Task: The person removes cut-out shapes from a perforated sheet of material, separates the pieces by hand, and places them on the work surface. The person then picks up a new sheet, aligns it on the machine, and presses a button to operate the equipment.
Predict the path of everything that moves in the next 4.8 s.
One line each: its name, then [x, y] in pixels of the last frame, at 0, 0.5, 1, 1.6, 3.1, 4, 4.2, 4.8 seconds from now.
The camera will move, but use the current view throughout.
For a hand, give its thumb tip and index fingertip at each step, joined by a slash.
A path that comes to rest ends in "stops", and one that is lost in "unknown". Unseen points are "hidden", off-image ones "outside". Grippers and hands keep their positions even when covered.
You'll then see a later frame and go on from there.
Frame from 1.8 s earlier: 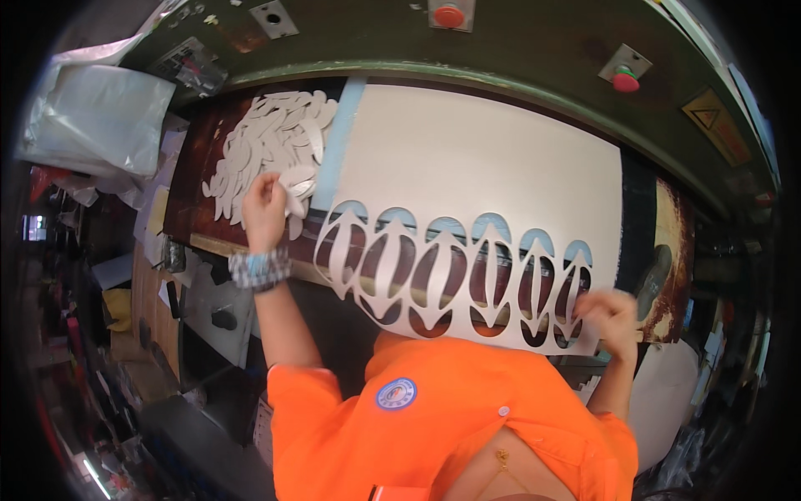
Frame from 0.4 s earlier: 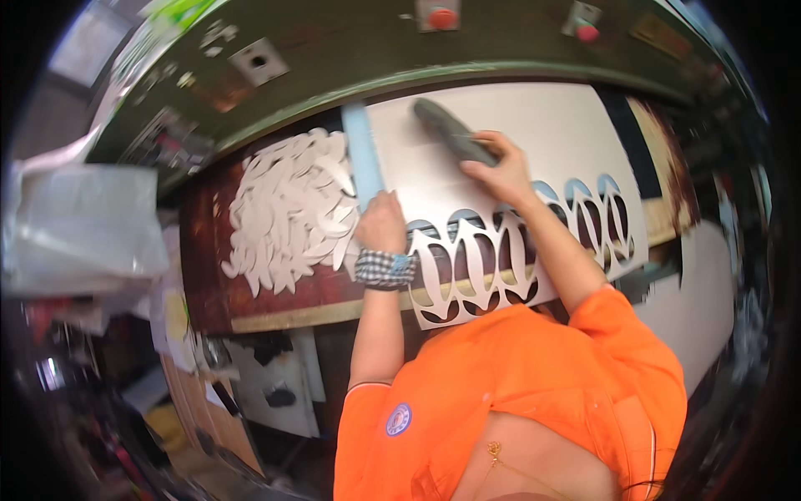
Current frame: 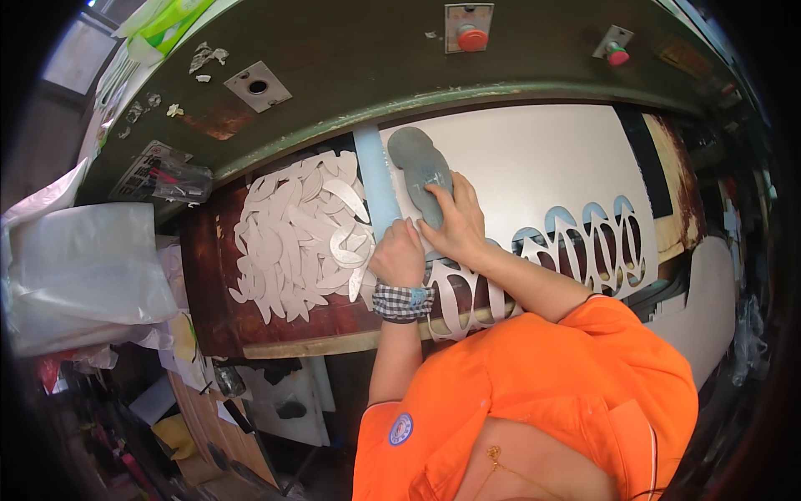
grey sole-shaped cutting die: [422, 173] [428, 166] [428, 166] [428, 166] [428, 166] [428, 166] [501, 196] [575, 203]
white perforated material sheet: [526, 207] [537, 189] [539, 169] [546, 200] [540, 158] [572, 231] [569, 247] [575, 268]
worn wooden sliding press table: [444, 225] [486, 224] [508, 200] [503, 227] [520, 169] [546, 246] [537, 260] [547, 280]
left hand: [409, 221]/[403, 234] [424, 240]/[417, 253] [419, 216]/[414, 235] [426, 270]/[424, 287] [419, 211]/[421, 232] [444, 304]/[430, 298] [446, 326]/[432, 312] [459, 344]/[449, 327]
right hand: [422, 220]/[430, 184] [601, 49]/[598, 56] [581, 95]/[584, 77] [491, 173]/[497, 124] [610, 19]/[608, 33] [577, 185]/[591, 135] [513, 256]/[539, 187] [578, 259]/[610, 198]

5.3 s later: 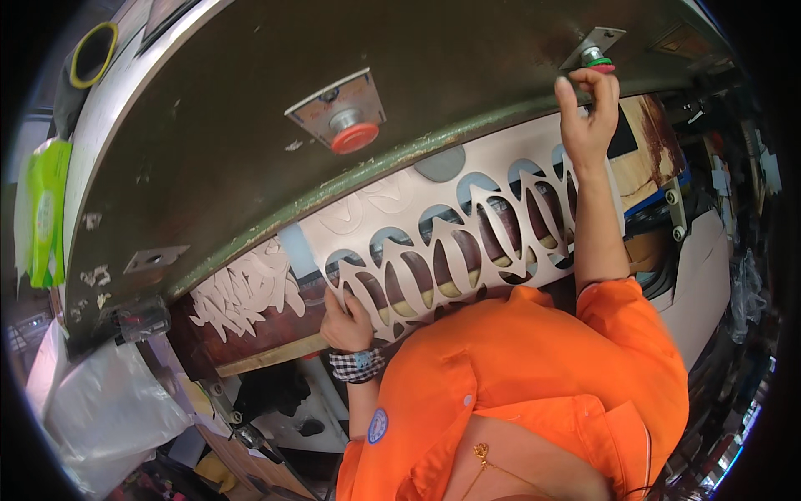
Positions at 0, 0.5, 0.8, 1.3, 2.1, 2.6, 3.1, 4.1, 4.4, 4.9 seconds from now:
grey sole-shaped cutting die: [439, 160] [448, 191] [453, 211] [461, 243] [546, 286] [643, 241] [643, 241] [396, 33] [423, 47] [406, 6]
white perforated material sheet: [457, 225] [466, 212] [481, 239] [478, 267] [486, 278] [513, 279] [494, 233] [382, 150] [392, 146] [378, 140]
worn wooden sliding press table: [432, 244] [453, 228] [471, 250] [455, 293] [476, 305] [511, 287] [532, 207] [371, 135] stops
left hand: [345, 293]/[331, 284] [334, 283]/[329, 280] [341, 300]/[340, 299] [368, 337]/[355, 331] [387, 354]/[376, 345] [380, 340]/[369, 332] [303, 301]/[300, 296] [279, 274]/[273, 270] [287, 273]/[277, 268] [266, 226]/[267, 229]
right hand: [547, 88]/[573, 83] [591, 101]/[603, 95] [619, 149]/[619, 152] [469, 261]/[493, 213] [531, 277]/[563, 242] [625, 157]/[634, 160] [601, 144]/[612, 142] [417, 92]/[437, 55] [441, 103]/[453, 55] outside

